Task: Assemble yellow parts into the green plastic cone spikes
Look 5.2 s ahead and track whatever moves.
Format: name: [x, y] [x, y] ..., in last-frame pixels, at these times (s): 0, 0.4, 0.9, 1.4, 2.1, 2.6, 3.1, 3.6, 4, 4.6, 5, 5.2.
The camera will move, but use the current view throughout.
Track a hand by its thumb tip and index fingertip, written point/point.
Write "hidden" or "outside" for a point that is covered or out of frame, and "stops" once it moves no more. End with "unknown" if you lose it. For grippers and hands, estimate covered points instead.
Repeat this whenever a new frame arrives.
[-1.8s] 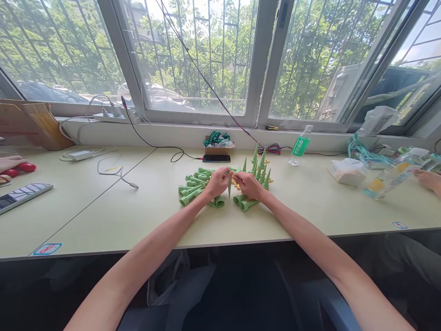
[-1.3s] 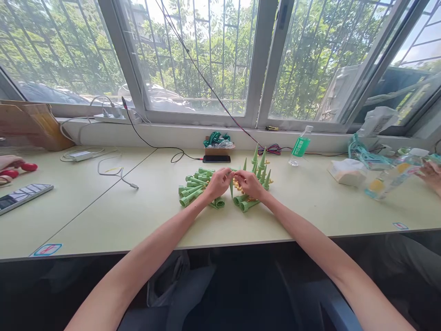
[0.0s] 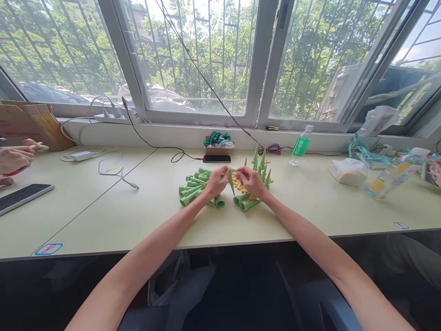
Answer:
left hand: [233, 170]/[229, 177] [239, 181]/[232, 173] [238, 182]/[231, 173] [237, 182]/[232, 173] [238, 181]/[236, 173] [237, 181]/[235, 172] [238, 181]/[236, 171] stops

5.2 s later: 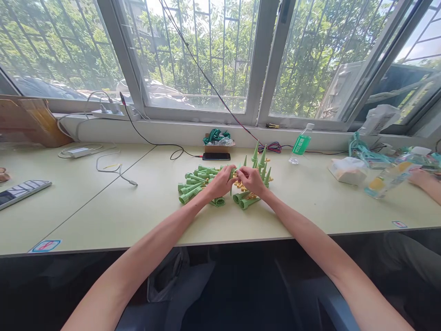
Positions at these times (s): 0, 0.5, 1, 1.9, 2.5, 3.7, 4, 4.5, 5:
right hand: [237, 171]/[238, 178] [237, 170]/[238, 178] [236, 169]/[240, 180] [234, 174]/[233, 173] [234, 174]/[233, 175] [237, 171]/[238, 175] [238, 171]/[239, 176] [237, 171]/[238, 175] [236, 173]/[234, 168]

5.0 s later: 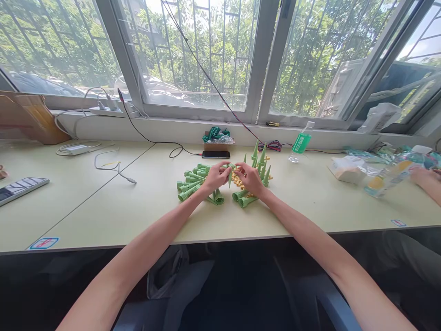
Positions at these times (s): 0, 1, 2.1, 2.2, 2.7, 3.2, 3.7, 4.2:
green plastic cone spike: [230, 176] [230, 177] [232, 170] [232, 170] [228, 169] [228, 173] [233, 170] [232, 162]
left hand: [234, 168]/[233, 165] [233, 172]/[235, 166] [227, 160]/[228, 168] [226, 159]/[227, 168] [227, 157]/[228, 169] [230, 162]/[230, 171] [234, 169]/[235, 165] [234, 168]/[231, 163]
right hand: [235, 171]/[233, 167] [236, 172]/[236, 178] [238, 168]/[236, 172] [237, 168]/[235, 171] [234, 171]/[233, 167] [235, 174]/[232, 173] [236, 172]/[235, 178] [237, 169]/[237, 174]

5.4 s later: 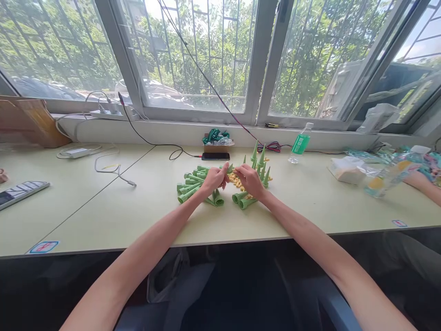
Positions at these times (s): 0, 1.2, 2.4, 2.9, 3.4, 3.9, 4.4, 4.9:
left hand: [230, 163]/[229, 183] [234, 175]/[234, 172] [233, 166]/[235, 177] [235, 171]/[240, 168] [236, 176]/[238, 164] [232, 165]/[231, 171] [236, 171]/[232, 170] [236, 175]/[235, 169]
right hand: [236, 172]/[233, 174] [237, 170]/[238, 176] [239, 171]/[238, 175] [238, 172]/[242, 178] [238, 173]/[243, 179] [238, 170]/[239, 175] [237, 173]/[238, 178] [238, 173]/[242, 180]

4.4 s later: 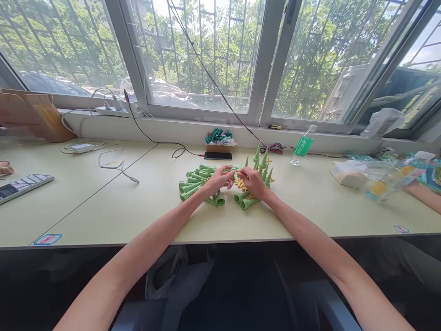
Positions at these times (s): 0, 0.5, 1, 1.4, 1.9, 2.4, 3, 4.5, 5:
left hand: [238, 171]/[234, 170] [238, 175]/[237, 169] [238, 175]/[238, 167] [241, 179]/[238, 165] stops

